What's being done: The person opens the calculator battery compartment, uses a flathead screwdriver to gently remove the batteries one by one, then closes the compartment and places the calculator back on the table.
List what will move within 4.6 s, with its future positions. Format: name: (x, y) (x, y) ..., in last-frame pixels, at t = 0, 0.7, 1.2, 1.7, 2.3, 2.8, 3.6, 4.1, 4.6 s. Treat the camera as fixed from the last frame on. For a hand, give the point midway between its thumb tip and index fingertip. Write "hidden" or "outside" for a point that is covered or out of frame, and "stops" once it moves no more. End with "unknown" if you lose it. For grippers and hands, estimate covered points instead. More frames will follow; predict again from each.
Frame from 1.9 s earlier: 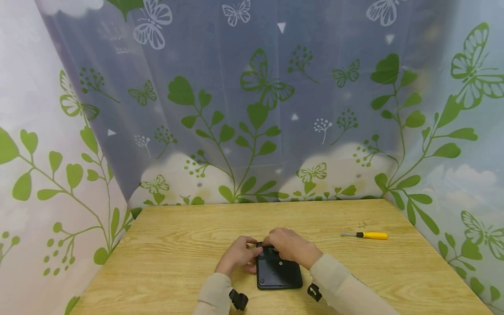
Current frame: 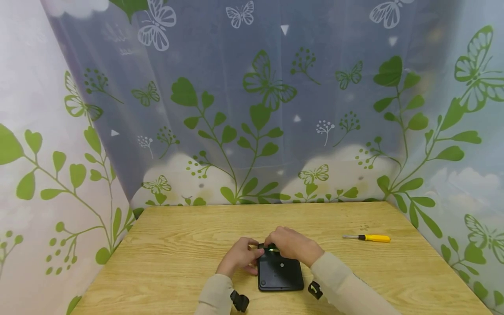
black battery cover: (272, 247) (275, 247) (278, 249) (280, 249) (280, 249) (281, 249) (284, 247) (286, 245) (289, 242)
right hand: (271, 245) (275, 245) (277, 246) (281, 248) (281, 247) (281, 247) (283, 245) (287, 242) (290, 241)

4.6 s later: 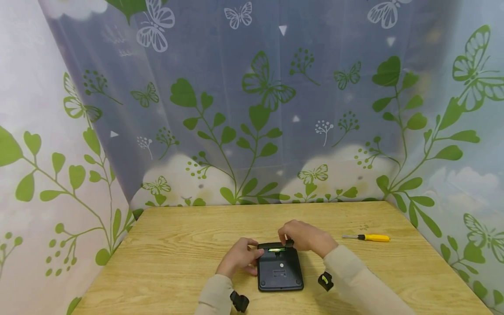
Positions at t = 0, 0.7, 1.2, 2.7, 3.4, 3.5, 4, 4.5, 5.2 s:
black battery cover: (289, 242) (293, 239) (296, 238) (302, 233) (307, 232) (308, 232) (309, 231) stops
right hand: (290, 241) (293, 237) (296, 236) (299, 233) (305, 232) (305, 231) (306, 230) stops

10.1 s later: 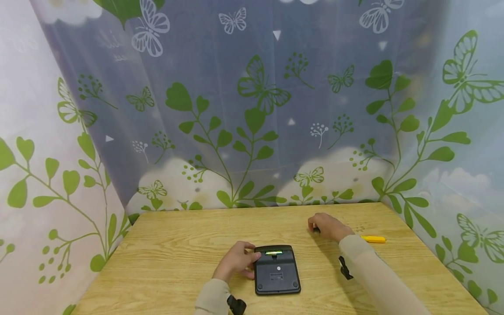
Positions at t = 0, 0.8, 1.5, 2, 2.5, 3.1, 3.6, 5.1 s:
yellow-handled screwdriver: (371, 239) (371, 239) (371, 239) (371, 239) (371, 239) (364, 241) (362, 245) (298, 238)
right hand: (311, 227) (315, 225) (332, 229) (348, 232) (358, 233) (365, 235) (361, 238) (305, 239)

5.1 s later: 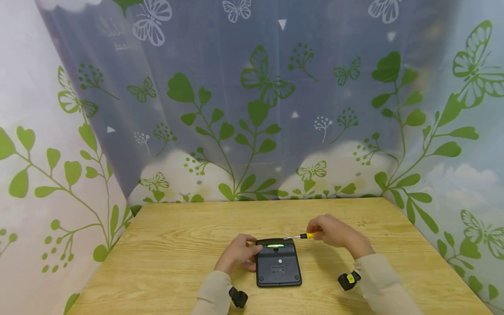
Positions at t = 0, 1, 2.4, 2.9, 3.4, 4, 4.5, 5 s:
yellow-handled screwdriver: (309, 235) (299, 239) (300, 239) (301, 237) (300, 237) (298, 234) (295, 233) (293, 234)
right hand: (307, 233) (297, 236) (297, 236) (299, 234) (300, 234) (298, 232) stops

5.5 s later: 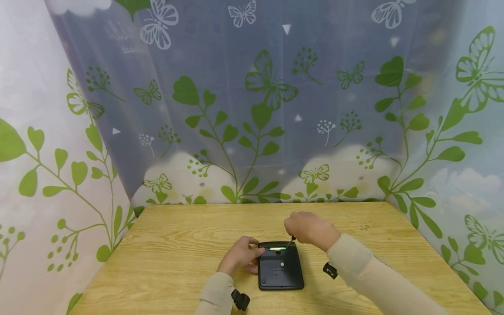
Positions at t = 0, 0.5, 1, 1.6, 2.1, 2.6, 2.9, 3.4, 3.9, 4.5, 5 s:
yellow-handled screwdriver: (294, 238) (295, 237) (302, 236) (306, 240) (306, 240) (302, 236) (300, 236) (297, 236) (295, 237) (299, 237) (304, 238)

